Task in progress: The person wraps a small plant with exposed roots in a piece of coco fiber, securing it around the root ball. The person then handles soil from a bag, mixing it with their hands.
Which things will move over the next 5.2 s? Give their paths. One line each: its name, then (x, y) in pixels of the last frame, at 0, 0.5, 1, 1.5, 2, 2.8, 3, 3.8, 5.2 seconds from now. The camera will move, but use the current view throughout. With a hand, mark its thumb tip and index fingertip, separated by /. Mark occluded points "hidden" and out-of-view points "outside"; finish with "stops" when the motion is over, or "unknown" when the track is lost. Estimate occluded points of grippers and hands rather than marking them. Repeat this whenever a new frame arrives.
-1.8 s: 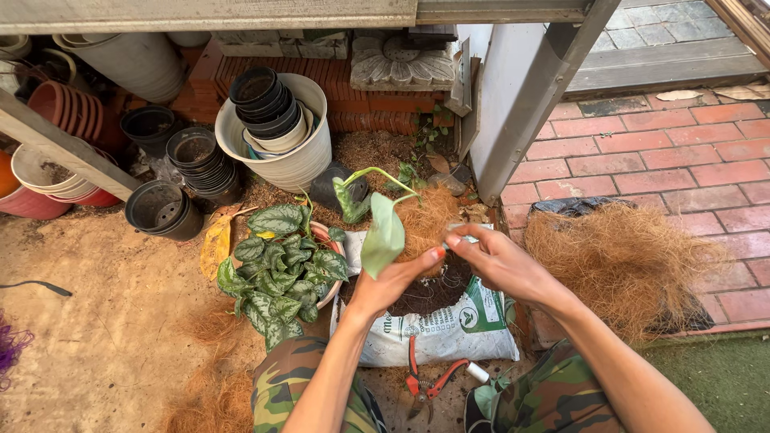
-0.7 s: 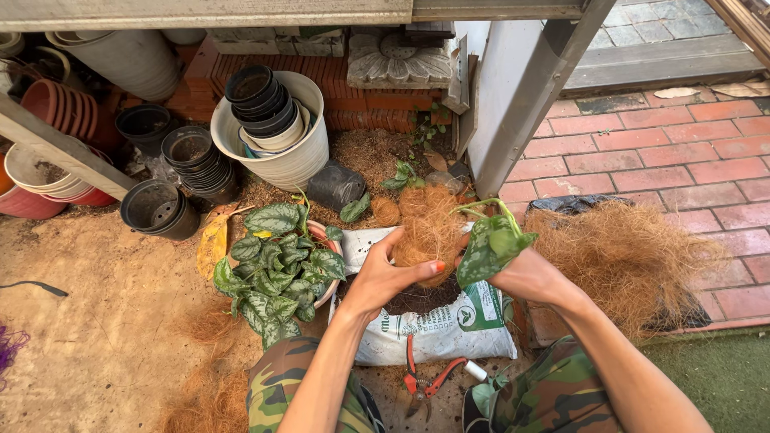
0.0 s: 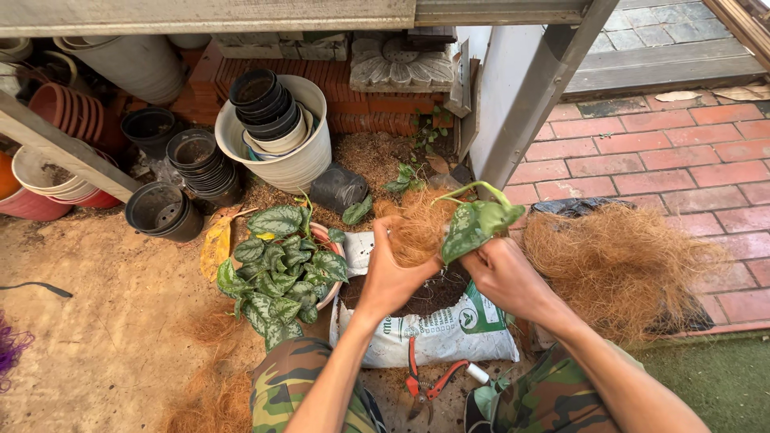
small plant wrapped in a coco fiber ball: (419, 231) (429, 234) (433, 247) (414, 224) (431, 231) (425, 243) (419, 232) (415, 218) (417, 222)
left hand: (443, 257)/(406, 218) (439, 264)/(410, 220) (441, 270)/(440, 232) (435, 249)/(398, 209) (448, 273)/(409, 220) (441, 268)/(425, 243) (437, 247)/(401, 213) (414, 238)/(391, 208) (410, 240)/(414, 234)
right hand: (464, 251)/(456, 254) (446, 258)/(451, 248) (462, 266)/(453, 259) (455, 253)/(449, 251) (443, 255)/(464, 247) (463, 249)/(458, 238) (458, 247)/(448, 241) (460, 240)/(455, 232) (425, 284)/(421, 276)

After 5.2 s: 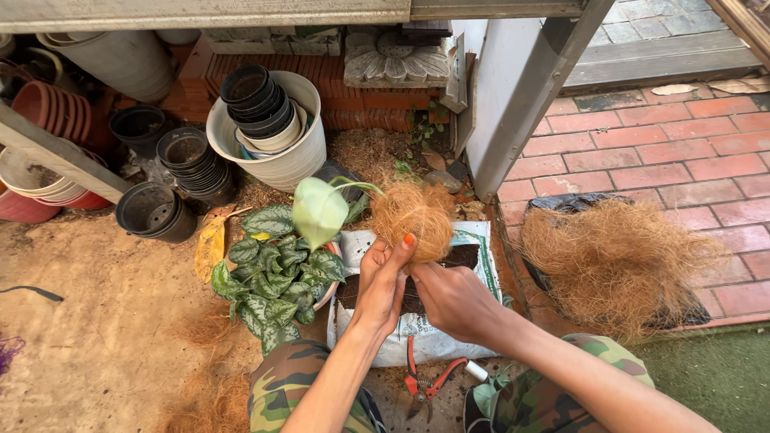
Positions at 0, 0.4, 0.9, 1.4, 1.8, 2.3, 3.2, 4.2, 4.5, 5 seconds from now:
small plant wrapped in a coco fiber ball: (413, 223) (428, 240) (439, 264) (432, 277) (439, 283) (438, 267) (421, 260) (424, 238) (409, 242) (400, 235)
left hand: (406, 240)/(410, 234) (409, 254)/(424, 247) (410, 268)/(441, 253) (405, 290)/(432, 261) (413, 302)/(427, 261) (428, 286)/(414, 248) (441, 286)/(427, 236) (438, 269)/(401, 208) (439, 272)/(406, 214) (438, 254)/(393, 217)
right hand: (421, 285)/(417, 276) (422, 287)/(419, 289) (449, 264)/(436, 257) (466, 270)/(481, 272) (479, 257)/(472, 251) (485, 248)/(479, 248) (459, 263)/(453, 252) (456, 252)/(458, 248) (449, 255)/(447, 250) (444, 269)/(441, 267)

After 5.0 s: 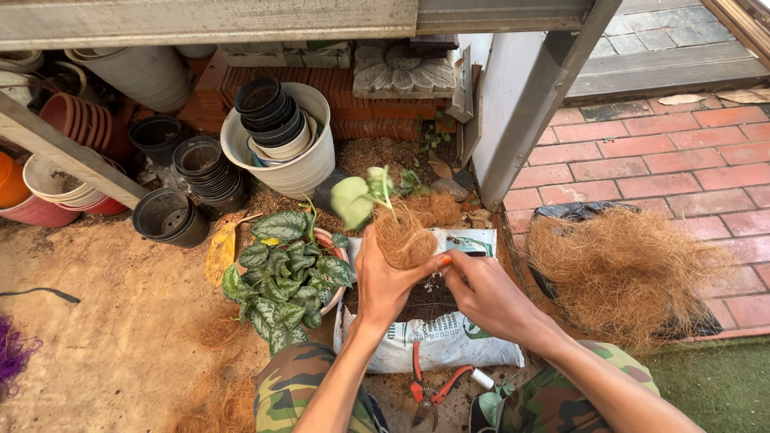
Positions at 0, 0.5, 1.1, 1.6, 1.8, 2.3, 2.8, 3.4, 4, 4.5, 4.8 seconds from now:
small plant wrapped in a coco fiber ball: (404, 238) (421, 224) (421, 254) (444, 312) (450, 320) (435, 297) (381, 285) (418, 271) (378, 246) (404, 239) (405, 240)
left hand: (442, 257)/(398, 220) (431, 256)/(396, 210) (433, 280)/(413, 227) (432, 348)/(454, 290) (436, 359)/(457, 275) (434, 345)/(447, 273) (384, 327)/(403, 253) (421, 307)/(422, 242) (376, 260)/(390, 220) (428, 269)/(392, 219) (428, 264)/(409, 237)
right hand: (449, 272)/(446, 270) (456, 250)/(446, 251) (463, 277)/(456, 270) (474, 265)/(466, 257) (476, 266)/(468, 259) (467, 266)/(454, 260) (527, 237)/(525, 223) (455, 269)/(438, 248) (442, 275)/(428, 259) (446, 269)/(441, 262) (451, 260)/(443, 258)

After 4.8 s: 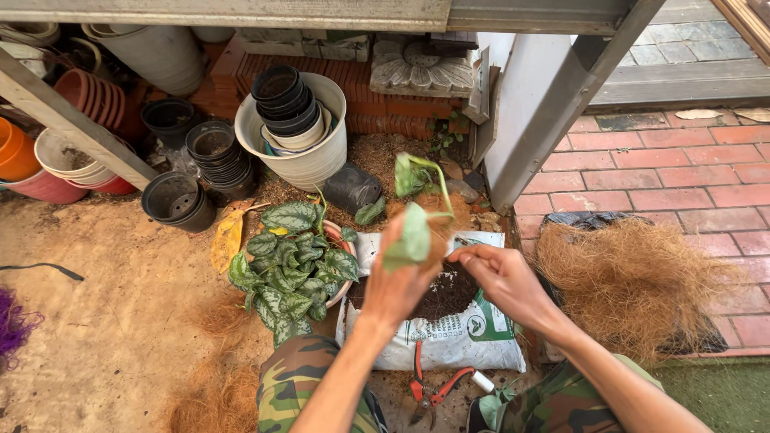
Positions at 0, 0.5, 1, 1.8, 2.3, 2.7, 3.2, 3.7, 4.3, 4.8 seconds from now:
small plant wrapped in a coco fiber ball: (419, 238) (406, 230) (442, 253) (443, 261) (443, 261) (429, 254) (428, 253) (442, 238) (426, 238) (438, 232)
left hand: (440, 264)/(424, 236) (426, 257)/(392, 211) (446, 280)/(444, 232) (471, 291)/(434, 240) (462, 288)/(443, 247) (455, 274)/(426, 244) (449, 273)/(427, 238) (452, 274)/(438, 234) (453, 265)/(415, 221) (451, 262)/(414, 222)
right hand: (465, 261)/(456, 259) (473, 270)/(461, 269) (462, 262)/(466, 267) (471, 273)/(468, 245) (487, 268)/(487, 256) (460, 279)/(456, 277) (455, 280)/(455, 272) (486, 267)/(479, 267) (465, 265)/(461, 251) (468, 250)/(467, 238)

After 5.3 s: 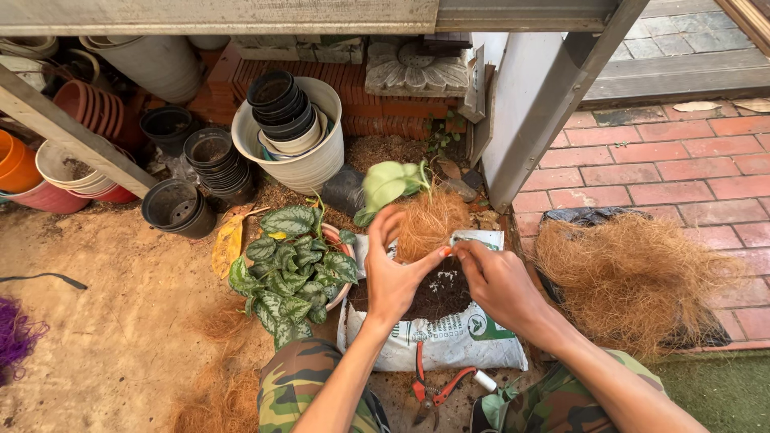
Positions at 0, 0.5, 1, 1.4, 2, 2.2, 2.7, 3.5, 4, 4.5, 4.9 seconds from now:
small plant wrapped in a coco fiber ball: (427, 229) (442, 269) (461, 309) (429, 240) (421, 237) (421, 239) (455, 299) (427, 236) (428, 245) (460, 318) (461, 321)
left hand: (442, 251)/(399, 210) (440, 300)/(437, 242) (447, 339)/(470, 283) (434, 281)/(423, 226) (438, 258)/(408, 220) (438, 262)/(403, 222) (441, 330)/(447, 272) (445, 268)/(435, 228) (447, 272)/(417, 229) (448, 348)/(461, 304) (446, 355)/(468, 277)
right hand: (464, 256)/(460, 251) (468, 271)/(464, 264) (493, 233)/(486, 228) (490, 232)/(485, 227) (471, 259)/(466, 255) (470, 263)/(463, 259) (470, 275)/(457, 267) (498, 219)/(484, 219) (474, 259)/(463, 264) (465, 281)/(458, 276) (473, 284)/(472, 289)

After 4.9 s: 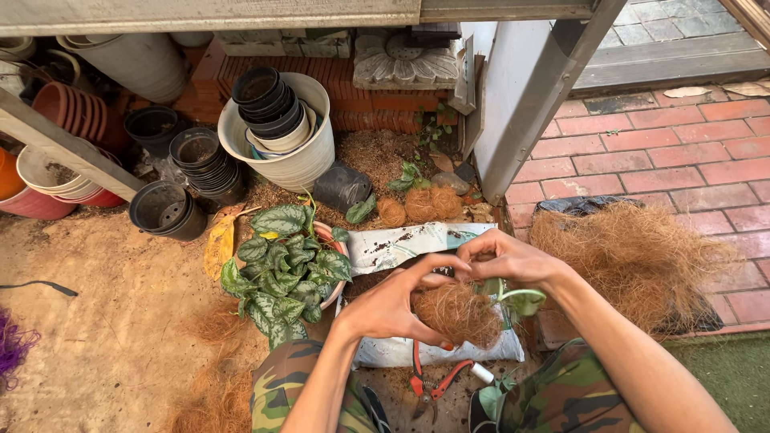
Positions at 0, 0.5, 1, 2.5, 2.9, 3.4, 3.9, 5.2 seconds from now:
small plant wrapped in a coco fiber ball: (457, 313) (450, 279) (439, 237) (472, 201) stops
left hand: (441, 350)/(462, 270) (448, 319)/(456, 253) (450, 267)/(420, 212) (384, 260)/(383, 245) (387, 264)/(389, 250) (390, 304)/(386, 297) (421, 313)/(397, 301) (403, 268)/(389, 264)
right hand: (468, 277)/(466, 281) (500, 207)/(485, 203) (440, 263)/(454, 202) (416, 275)/(426, 261) (397, 306)/(414, 277) (425, 289)/(423, 274) (441, 289)/(451, 265) (416, 270)/(429, 250)

